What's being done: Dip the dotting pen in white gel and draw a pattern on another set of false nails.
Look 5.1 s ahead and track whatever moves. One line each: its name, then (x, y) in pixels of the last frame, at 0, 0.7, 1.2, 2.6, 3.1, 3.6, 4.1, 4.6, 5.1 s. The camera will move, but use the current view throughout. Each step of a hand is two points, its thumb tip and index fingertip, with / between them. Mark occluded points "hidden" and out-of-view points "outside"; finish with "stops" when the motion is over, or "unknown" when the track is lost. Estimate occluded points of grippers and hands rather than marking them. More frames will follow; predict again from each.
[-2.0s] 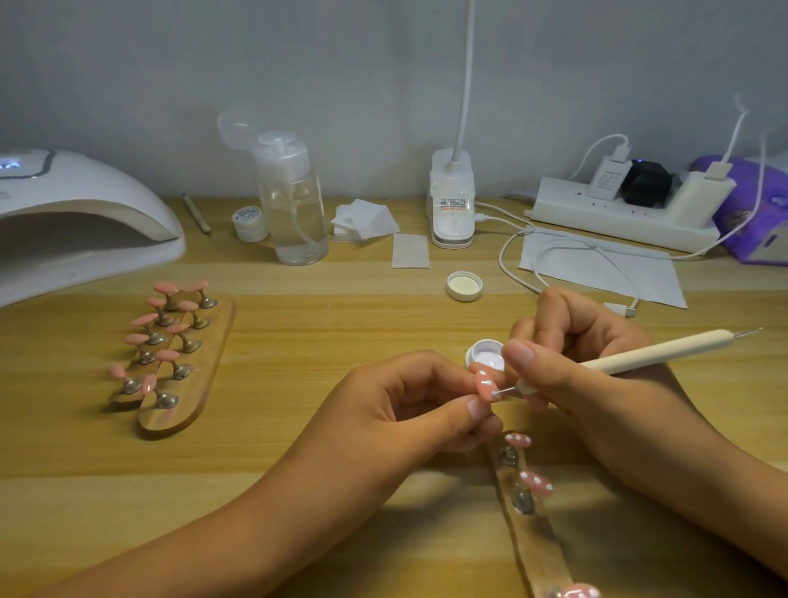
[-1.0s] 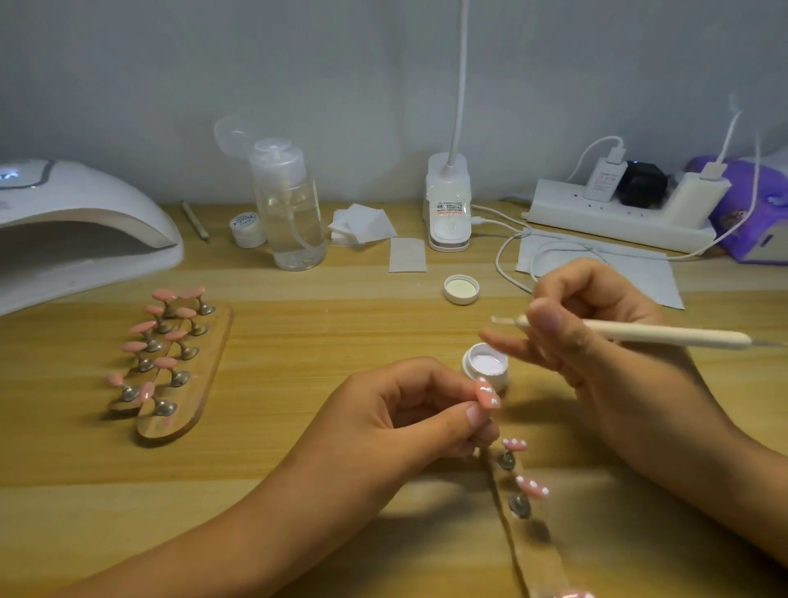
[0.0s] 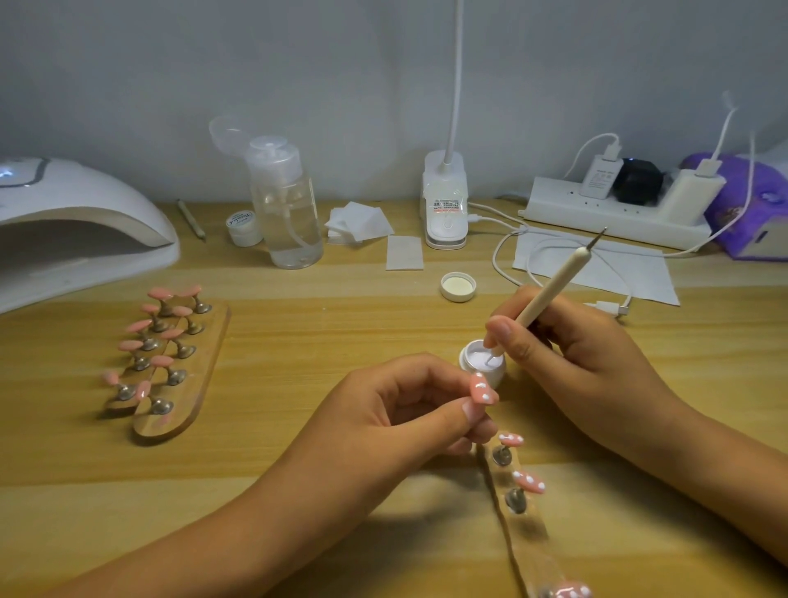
cream dotting pen: (548, 292) (642, 275) (623, 345) (613, 352) (617, 347) (593, 282) (552, 302) (608, 283) (611, 341)
right hand: (494, 322)/(484, 337) (540, 296)/(558, 288) (536, 341)/(566, 357) (511, 348)/(553, 360) (543, 327)/(553, 354) (522, 292)/(500, 304) (485, 326)/(484, 346) (546, 293)/(557, 288) (532, 332)/(571, 347)

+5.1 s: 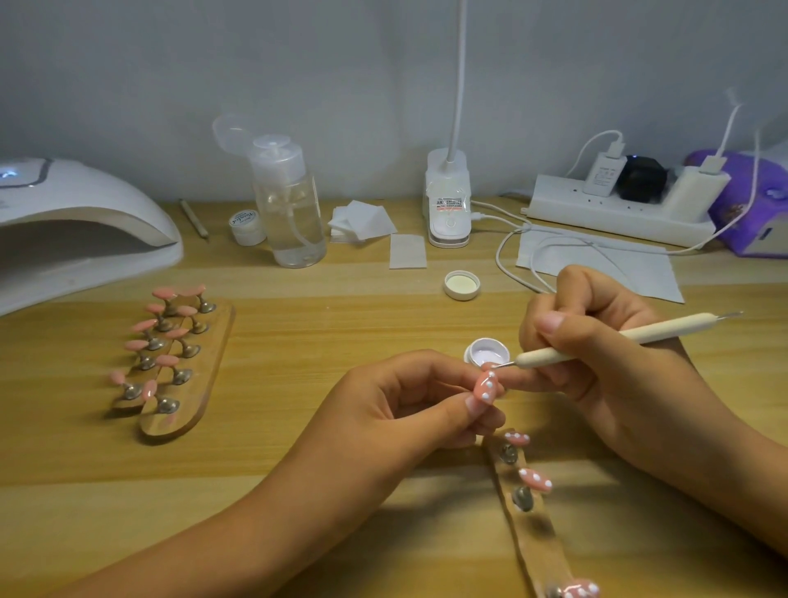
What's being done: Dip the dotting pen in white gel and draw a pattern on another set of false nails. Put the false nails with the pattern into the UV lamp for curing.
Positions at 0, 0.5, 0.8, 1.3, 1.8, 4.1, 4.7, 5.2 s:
cream dotting pen: (618, 339) (616, 342) (618, 341) (616, 338) (601, 306) (577, 370) stops
wooden holder with polka-dot nails: (531, 520) (531, 520) (531, 520) (531, 520) (531, 520) (531, 520) (531, 520) outside
left hand: (488, 399)/(504, 392) (488, 400)/(501, 398) (485, 399)/(498, 397) (492, 396)/(507, 389) (499, 400)/(507, 382) outside outside outside
right hand: (539, 330)/(578, 345) (520, 333)/(570, 345) (524, 335)/(571, 344) (540, 328)/(572, 341) (558, 261)/(581, 309) outside outside outside

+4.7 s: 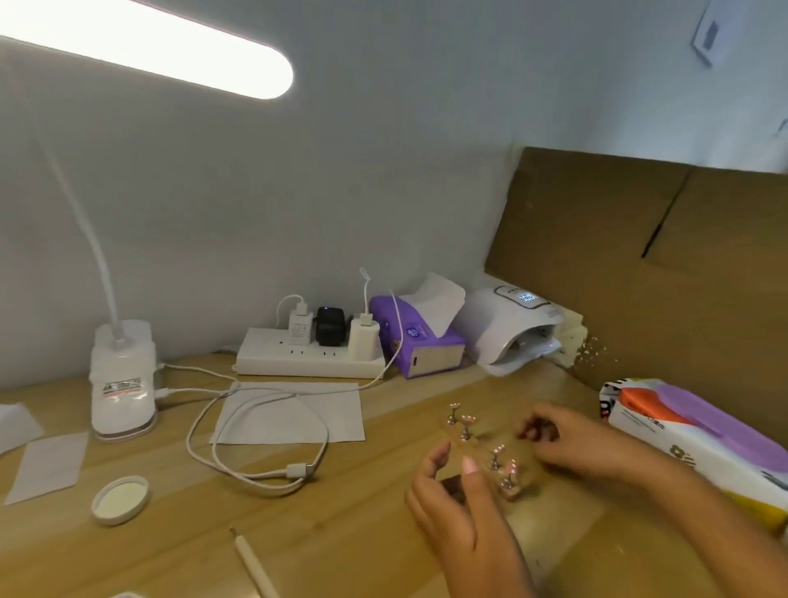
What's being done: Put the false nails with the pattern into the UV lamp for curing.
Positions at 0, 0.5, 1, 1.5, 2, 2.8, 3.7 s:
wooden holder with polka-dot nails: (483, 456) (529, 427) (543, 357) (530, 345) (527, 346) stops
left hand: (456, 453)/(446, 436) (457, 448)/(448, 430) (470, 450)/(456, 433) (490, 443)/(469, 406) (474, 455)/(463, 413) (482, 466)/(471, 442) (490, 445)/(494, 444)
right hand: (525, 455)/(512, 441) (537, 456)/(563, 464) (546, 369)/(549, 391) (529, 348)/(530, 358) (534, 296)/(527, 285) (554, 332)/(554, 321) (520, 351)/(523, 356)

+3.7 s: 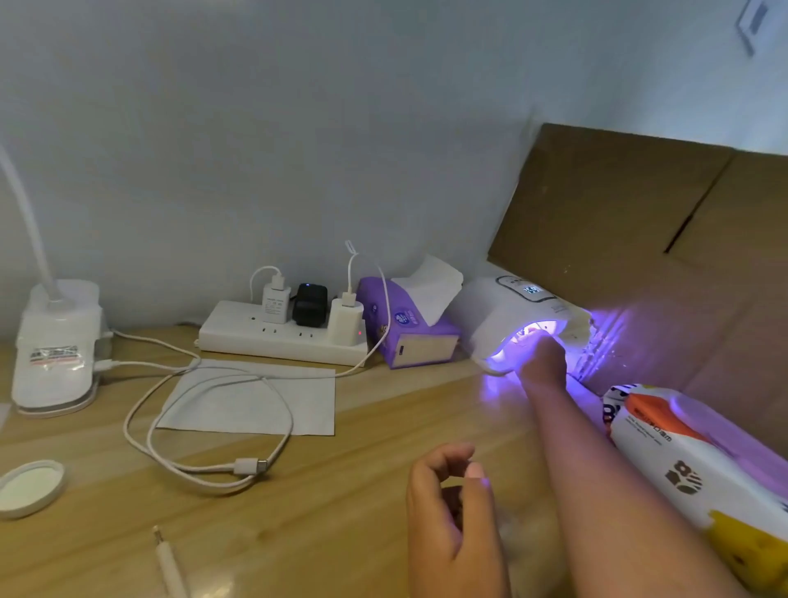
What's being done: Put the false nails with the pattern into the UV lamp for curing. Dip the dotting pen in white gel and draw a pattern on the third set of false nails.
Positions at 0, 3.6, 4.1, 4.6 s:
cream dotting pen: (175, 582) (248, 385) (257, 487) (149, 396)
right hand: (519, 347)/(522, 352) (110, 431)/(64, 405) (167, 559)/outside outside

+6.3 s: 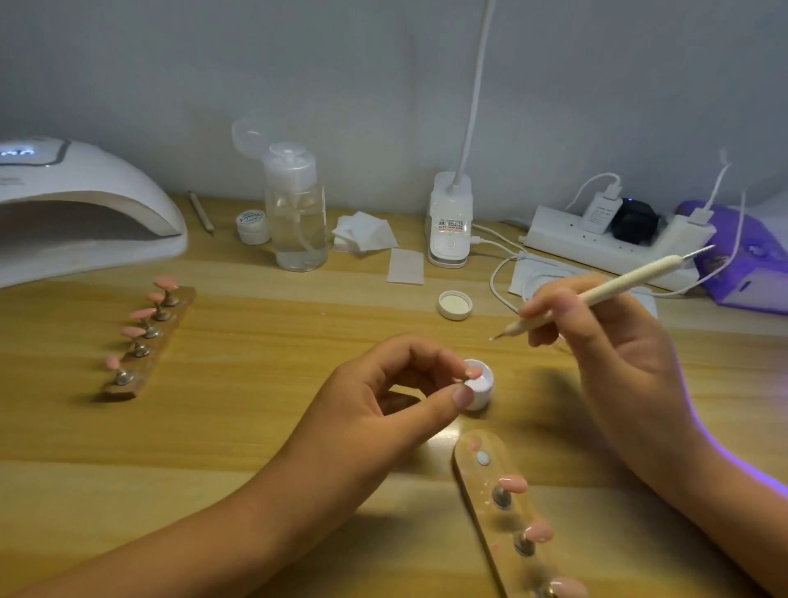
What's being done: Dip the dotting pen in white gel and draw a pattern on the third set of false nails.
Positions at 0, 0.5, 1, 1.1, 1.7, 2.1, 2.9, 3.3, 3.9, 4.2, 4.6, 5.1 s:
cream dotting pen: (598, 293) (647, 379) (613, 384) (613, 385) (609, 385) (608, 384) (607, 385) (608, 384) (607, 384) (606, 384) (635, 347) (579, 312)
small pink false nail on metal stand: (472, 375) (488, 406) (491, 416) (491, 416) (490, 419) (491, 418) (491, 419) (491, 418) (491, 419) (491, 419) (491, 418) (486, 412)
left hand: (480, 401)/(478, 383) (485, 430)/(488, 417) (485, 437)/(484, 425) (486, 438)/(484, 428) (487, 438)/(484, 430) (487, 440)/(485, 430) (489, 442)/(485, 430) (489, 441)/(483, 430) (489, 441)/(487, 430) (488, 442)/(487, 430) (488, 439)/(491, 427) (487, 432)/(488, 422)
right hand: (547, 303)/(521, 311) (550, 356)/(573, 364) (524, 374)/(560, 395) (522, 375)/(558, 396) (518, 380)/(554, 396) (520, 378)/(556, 393) (518, 376)/(552, 394) (519, 377)/(552, 391) (520, 380)/(554, 394) (524, 375)/(553, 390) (577, 313)/(560, 326) (519, 321)/(513, 335)

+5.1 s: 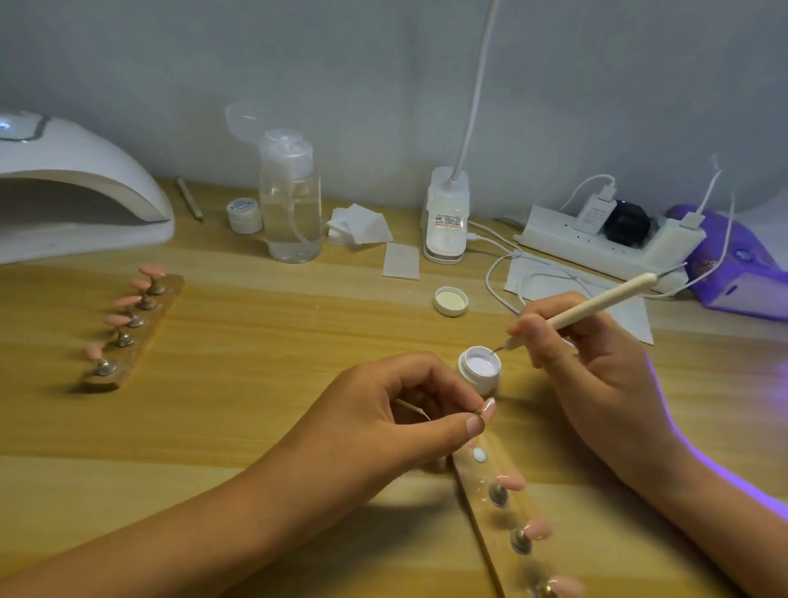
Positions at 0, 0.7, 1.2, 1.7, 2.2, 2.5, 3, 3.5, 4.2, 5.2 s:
cream dotting pen: (579, 311) (605, 307) (605, 309) (635, 389) (626, 393) (621, 396) (618, 395) (618, 395) (617, 396) (554, 337)
small pink false nail on metal stand: (488, 409) (486, 402) (492, 413) (493, 417) (494, 416) (493, 417) (493, 417) (494, 417) (494, 418) (450, 346)
left hand: (486, 429)/(487, 419) (483, 425)/(489, 418) (488, 435)/(491, 427) (491, 438)/(489, 428) (487, 437)/(488, 430) (489, 439)/(488, 430) (488, 440)/(486, 433) (490, 440)/(488, 433) (489, 441)/(487, 434) (461, 366)/(457, 355)
right hand: (518, 318)/(512, 333) (544, 314)/(527, 323) (563, 316)/(543, 317) (545, 378)/(569, 386) (527, 380)/(571, 401) (521, 381)/(564, 401) (525, 379)/(565, 402) (521, 379)/(562, 401) (522, 385)/(561, 404) (499, 355)/(482, 363)

